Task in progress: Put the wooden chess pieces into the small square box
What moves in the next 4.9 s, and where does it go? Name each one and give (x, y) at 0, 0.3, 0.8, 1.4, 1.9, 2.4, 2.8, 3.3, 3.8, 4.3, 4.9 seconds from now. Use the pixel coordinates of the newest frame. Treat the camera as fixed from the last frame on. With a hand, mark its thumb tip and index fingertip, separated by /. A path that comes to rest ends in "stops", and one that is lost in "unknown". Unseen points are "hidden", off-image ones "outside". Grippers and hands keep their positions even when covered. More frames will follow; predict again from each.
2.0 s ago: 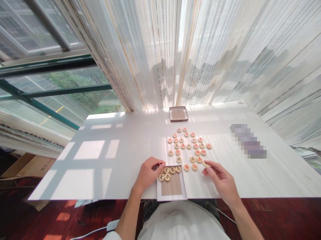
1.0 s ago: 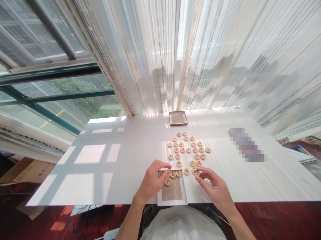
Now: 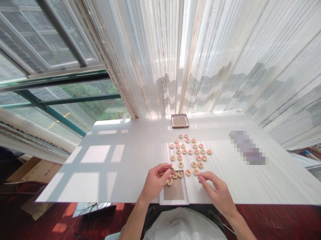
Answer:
round wooden chess piece with black character: (172, 170) (166, 167) (167, 170) (176, 177) (175, 177) (177, 181) (177, 183) (178, 182) hidden hidden hidden
left hand: (172, 170)/(172, 166) (167, 169)/(166, 164) (170, 174)/(167, 167) (175, 181)/(177, 180) (173, 179)/(176, 177) (177, 184)/(179, 183) (176, 185)/(177, 184) (178, 184)/(177, 185) (178, 185)/(180, 185) (178, 184)/(180, 184) (177, 184)/(179, 183)
right hand: (200, 178)/(198, 177) (203, 178)/(201, 178) (204, 179)/(201, 179) (188, 189)/(184, 184) (188, 189)/(184, 185) stops

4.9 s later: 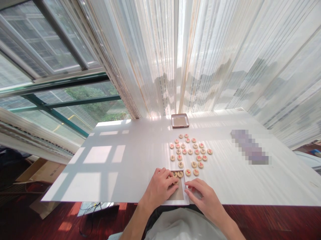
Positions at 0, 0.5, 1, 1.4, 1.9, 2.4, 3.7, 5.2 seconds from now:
left hand: (177, 185)/(179, 183) (171, 186)/(174, 175) (167, 188)/(170, 172) (167, 187)/(169, 171) (167, 186)/(169, 171) (166, 171)/(168, 164) (176, 186)/(178, 171) (174, 164)/(175, 159)
right hand: (189, 190)/(186, 186) (189, 190)/(186, 186) (181, 185)/(177, 184) (179, 183)/(176, 184) (179, 183)/(175, 183) (195, 183)/(191, 181) (210, 178)/(207, 177) (205, 176)/(203, 175)

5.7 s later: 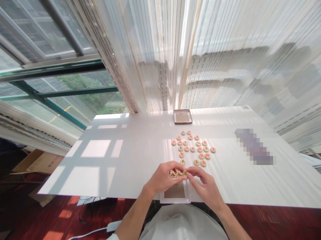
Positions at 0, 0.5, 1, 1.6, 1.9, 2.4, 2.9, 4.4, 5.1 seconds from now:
left hand: (187, 178)/(187, 171) (162, 163)/(164, 164) (165, 167)/(166, 169) (165, 167)/(166, 169) (164, 166)/(166, 169) (178, 175)/(180, 173) (186, 179)/(185, 176) (179, 180)/(182, 177) (184, 180)/(183, 180)
right hand: (188, 175)/(186, 171) (195, 176)/(190, 173) (190, 177)/(188, 171) (191, 177)/(188, 170) (191, 177)/(188, 169) (189, 179)/(187, 172) (188, 185)/(184, 178) (193, 181)/(189, 180) (193, 182)/(189, 180)

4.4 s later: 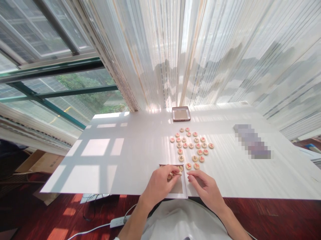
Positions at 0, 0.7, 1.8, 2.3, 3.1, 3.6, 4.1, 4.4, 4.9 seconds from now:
left hand: (178, 175)/(181, 172) (182, 176)/(181, 176) (176, 181)/(177, 168) (173, 181)/(173, 166) (167, 180)/(168, 165) (167, 179)/(169, 165) (169, 180)/(171, 165) (166, 172)/(166, 162) (163, 173)/(164, 166)
right hand: (191, 177)/(187, 175) (191, 177)/(187, 175) (190, 177)/(187, 176) (185, 183)/(179, 179) (183, 187)/(177, 181) (184, 185)/(178, 181) (185, 184)/(179, 181) (186, 184)/(180, 180) (185, 182)/(179, 178)

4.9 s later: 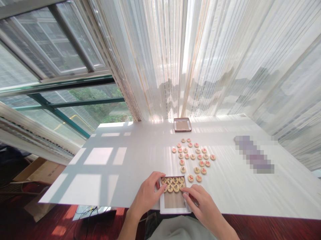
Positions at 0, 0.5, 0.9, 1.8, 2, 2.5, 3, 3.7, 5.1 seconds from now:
round wooden chess piece with black character: (181, 156) (181, 156) (181, 156) (181, 155) (181, 156) (177, 158) (175, 158) (180, 162) (189, 178)
left hand: (164, 184)/(166, 177) (166, 168)/(168, 164) (170, 142)/(171, 146) (176, 156)/(181, 155) (176, 156)/(181, 156) (174, 158)/(178, 158) (176, 161)/(177, 158) (179, 167)/(181, 162) (174, 178)/(175, 176)
right hand: (187, 195)/(181, 191) (184, 196)/(180, 192) (210, 175)/(207, 173) (217, 167)/(216, 166) (217, 167)/(216, 166) (218, 167)/(217, 166) (218, 166)/(217, 166) (193, 170)/(191, 164) (192, 184)/(191, 178)

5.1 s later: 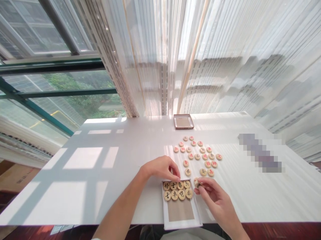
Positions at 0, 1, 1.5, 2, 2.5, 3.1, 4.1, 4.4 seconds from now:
left hand: (179, 183)/(179, 181) (196, 185)/(195, 180) (193, 189)/(196, 180) (194, 191)/(196, 180) (194, 192)/(196, 181) stops

